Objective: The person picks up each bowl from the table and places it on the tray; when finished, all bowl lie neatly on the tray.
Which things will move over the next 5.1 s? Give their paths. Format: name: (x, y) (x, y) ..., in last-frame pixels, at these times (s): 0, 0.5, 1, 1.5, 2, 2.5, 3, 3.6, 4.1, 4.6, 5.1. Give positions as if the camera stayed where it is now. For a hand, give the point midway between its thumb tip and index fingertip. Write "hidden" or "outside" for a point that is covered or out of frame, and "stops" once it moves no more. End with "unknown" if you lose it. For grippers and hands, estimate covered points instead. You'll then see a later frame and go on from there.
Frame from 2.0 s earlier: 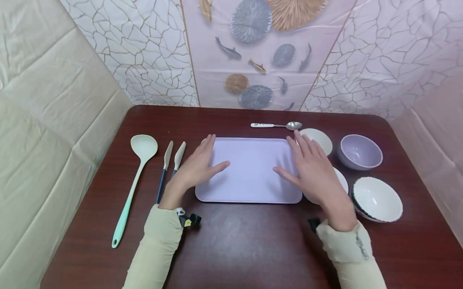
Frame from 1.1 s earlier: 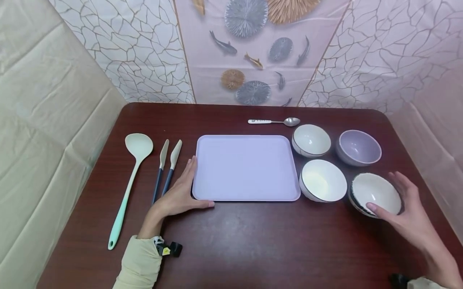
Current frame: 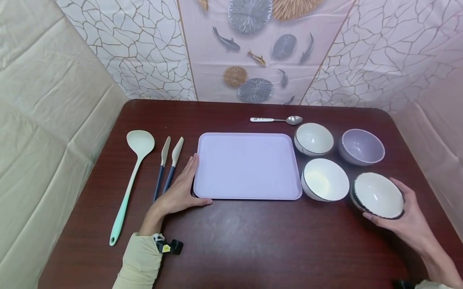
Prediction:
white bowl with dark scalloped rim: (377, 196) (379, 194) (379, 196) (365, 194) (287, 185) (233, 153) (218, 142) stops
right hand: (383, 196) (383, 194) (384, 195) (371, 194) (293, 183) (239, 154) (225, 143) (224, 140) (224, 142) (235, 135) (315, 155)

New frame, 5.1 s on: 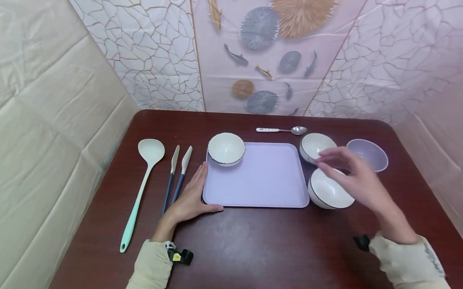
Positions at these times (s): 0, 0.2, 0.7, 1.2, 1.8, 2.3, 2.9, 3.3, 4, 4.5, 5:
purple bowl: (367, 155) (367, 155) (367, 155) (367, 155) (366, 156) (366, 156) (373, 155) (372, 158) (297, 161) (277, 150) (273, 146)
right hand: (321, 161) (355, 167) (385, 168) (380, 157) (373, 155) (373, 154) (379, 153) (377, 158) (304, 160) (284, 148) (280, 145)

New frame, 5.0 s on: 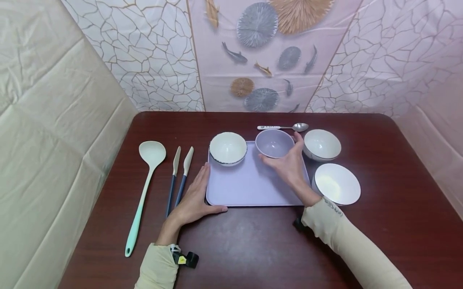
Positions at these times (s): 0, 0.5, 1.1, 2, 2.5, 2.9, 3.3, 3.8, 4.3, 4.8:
bright white bowl with thin dark rim: (336, 184) (336, 184) (336, 184) (336, 184) (336, 184) (340, 185) (339, 185) (341, 183) (311, 187) (251, 186)
right hand: (282, 143) (282, 143) (282, 139) (352, 181) (349, 187) (345, 187) (344, 186) (346, 185) (316, 187) (259, 186)

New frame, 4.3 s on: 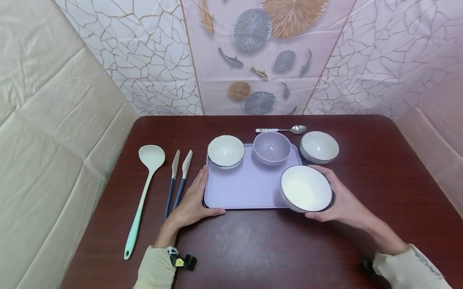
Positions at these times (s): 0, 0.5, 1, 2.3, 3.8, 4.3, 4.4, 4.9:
bright white bowl with thin dark rim: (306, 189) (247, 187) (232, 188) (226, 186) stops
right hand: (312, 189) (255, 187) (241, 187) (235, 185) (328, 180) (333, 153) (330, 151) (326, 149)

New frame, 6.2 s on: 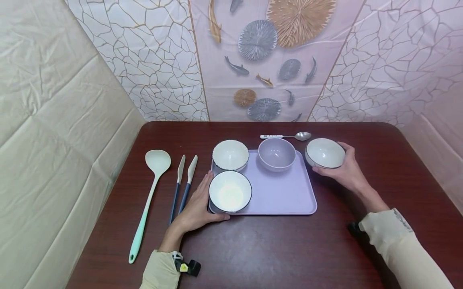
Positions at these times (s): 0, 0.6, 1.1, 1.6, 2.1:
off-white bowl with brown rim: (325, 154) (321, 175) (297, 189) (288, 191) hidden
right hand: (331, 154) (326, 176) (304, 190) (296, 191) unknown

